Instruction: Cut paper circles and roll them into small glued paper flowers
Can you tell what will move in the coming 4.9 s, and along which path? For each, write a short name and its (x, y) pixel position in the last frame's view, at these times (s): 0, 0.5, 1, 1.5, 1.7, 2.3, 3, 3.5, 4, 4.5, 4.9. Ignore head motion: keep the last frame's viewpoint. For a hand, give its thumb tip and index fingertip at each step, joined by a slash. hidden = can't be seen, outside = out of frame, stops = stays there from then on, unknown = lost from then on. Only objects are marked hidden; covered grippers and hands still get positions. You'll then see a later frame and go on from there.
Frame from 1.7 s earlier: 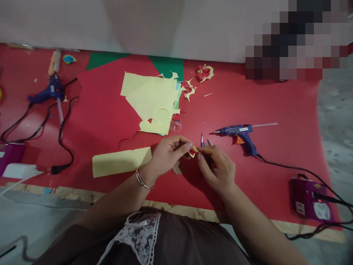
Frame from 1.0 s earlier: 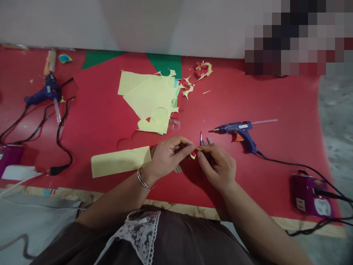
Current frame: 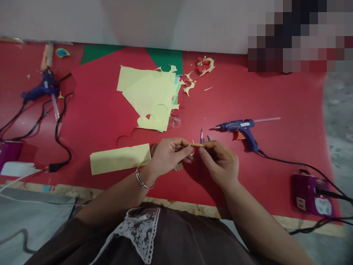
small yellow paper piece: (196, 145) (196, 145) (196, 146) (195, 151) (194, 147) (194, 145) (189, 150) hidden hidden hidden hidden
small red paper piece: (196, 147) (196, 148) (196, 148) (192, 147) (190, 144) (190, 144) (189, 144) (192, 148) (195, 148) stops
left hand: (198, 149)/(192, 152) (198, 151)/(189, 152) (197, 151)/(189, 154) (195, 146)/(188, 156) (191, 143)/(185, 154) (188, 142)/(186, 153) (190, 143)/(189, 143) (193, 152)/(193, 147) (196, 150)/(192, 150) (196, 150)/(192, 150) (196, 148)/(194, 149)

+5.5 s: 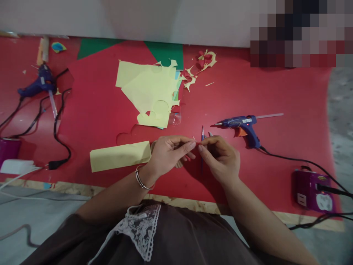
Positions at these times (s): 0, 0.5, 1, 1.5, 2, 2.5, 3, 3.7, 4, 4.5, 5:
small red paper piece: (197, 144) (198, 144) (198, 144) (196, 146) (198, 147) (198, 147) (207, 139) (193, 143) (191, 142) (199, 146) (197, 145)
left hand: (197, 144)/(196, 146) (199, 144)/(197, 146) (199, 147)/(197, 145) (202, 150)/(194, 152) (200, 151)/(198, 156) (202, 148)/(194, 158) (187, 141)/(186, 138) (182, 145)/(186, 143) (181, 146)/(186, 143) (191, 141)/(182, 130) (190, 140)/(183, 135)
right hand: (199, 147)/(200, 147) (199, 146)/(200, 148) (199, 147)/(200, 148) (198, 146)/(201, 149) (199, 147)/(202, 152) (200, 147)/(203, 153) (210, 141)/(211, 146) (198, 145)/(197, 148) (196, 145)/(196, 149) (204, 149)/(204, 152) (202, 147)/(201, 148)

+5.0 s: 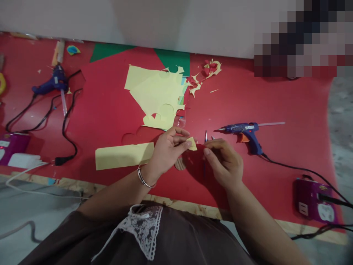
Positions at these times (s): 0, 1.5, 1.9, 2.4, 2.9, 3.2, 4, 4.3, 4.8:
small yellow paper piece: (192, 144) (194, 146) (194, 148) (199, 146) (196, 145) (197, 146) (196, 145) (200, 147) (202, 146)
left hand: (195, 143)/(188, 138) (196, 144)/(197, 145) (194, 142)/(197, 141) (197, 147)/(202, 142) (195, 142)/(191, 139) (197, 143)/(192, 141) (201, 151)/(190, 138) (198, 154)/(194, 142) (197, 151)/(199, 146)
right hand: (206, 151)/(205, 152) (198, 153)/(197, 152) (197, 153)/(198, 150) (200, 150)/(201, 153) (201, 149)/(202, 153) (202, 149)/(202, 153) (201, 151)/(201, 153) (206, 148)/(204, 153) (227, 141)/(226, 143)

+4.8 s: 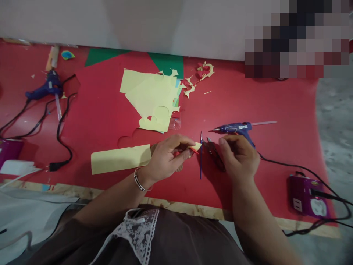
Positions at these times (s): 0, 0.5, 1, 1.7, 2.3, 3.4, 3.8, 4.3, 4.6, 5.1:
blue hot glue gun: (239, 130) (239, 130) (239, 130) (239, 130) (239, 130) (230, 131) stops
small yellow paper piece: (196, 146) (194, 146) (195, 147) (197, 149) (195, 142) (192, 138) stops
left hand: (192, 152)/(194, 147) (193, 151)/(186, 141) (198, 153)/(186, 145) (196, 154)/(191, 145) (189, 147)/(193, 142) (186, 144)/(191, 140) (186, 146)/(192, 143) (188, 145)/(192, 141) (187, 145)/(190, 141) (186, 145)/(190, 140)
right hand: (222, 141)/(221, 143) (204, 152)/(203, 149) (198, 152)/(198, 154) (203, 149)/(201, 153) (236, 137)/(244, 136) (225, 145)/(239, 141) (225, 144)/(238, 144) (225, 144)/(238, 146) stops

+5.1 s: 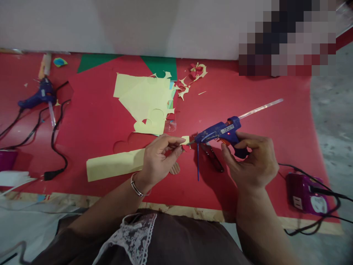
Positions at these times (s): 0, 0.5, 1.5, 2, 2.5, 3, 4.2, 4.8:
blue hot glue gun: (225, 132) (230, 128) (239, 133) stops
small yellow paper piece: (185, 139) (182, 136) (185, 147) (185, 146) (189, 152) (191, 154) (189, 149) (191, 151)
small red paper piece: (186, 148) (181, 143) (185, 150) (185, 150) (189, 155) (193, 156) stops
left hand: (181, 148)/(184, 143) (180, 143)/(179, 133) (185, 152)/(181, 150) (186, 152)/(180, 149) (188, 156)/(184, 156) (192, 165)/(192, 154) (193, 154)/(186, 143) (192, 160)/(187, 144)
right hand: (223, 145)/(235, 147) (228, 141)/(239, 141) (195, 154)/(195, 152) (194, 157)/(191, 155) (193, 158)/(193, 154) (197, 156)/(198, 157) (195, 156)/(194, 155) (193, 159)/(192, 156)

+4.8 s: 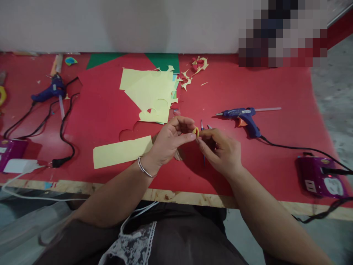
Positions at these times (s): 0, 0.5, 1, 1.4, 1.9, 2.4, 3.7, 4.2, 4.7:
blue hot glue gun: (244, 116) (244, 116) (244, 116) (244, 116) (244, 116) (244, 116) (242, 116) (222, 119) (219, 120)
small yellow paper piece: (196, 132) (195, 132) (196, 132) (192, 129) (193, 133) (197, 135) (195, 138) (192, 141) (193, 142)
small red paper piece: (197, 135) (198, 134) (198, 134) (193, 133) (193, 136) (197, 138) (193, 145) (190, 147) (189, 148)
left hand: (198, 137)/(192, 124) (200, 140)/(192, 125) (198, 136)/(192, 130) (190, 133)/(186, 132) (190, 133)/(191, 131) (194, 135)/(190, 134) (192, 137)/(189, 136) (189, 140)/(188, 131) (190, 142)/(189, 132)
right hand: (199, 140)/(198, 138) (201, 139)/(200, 137) (202, 138)/(202, 136) (201, 138)/(201, 135) (201, 138)/(201, 137) (199, 139)/(200, 139) (238, 124)/(252, 117) (222, 129)/(234, 122) (221, 131)/(233, 128)

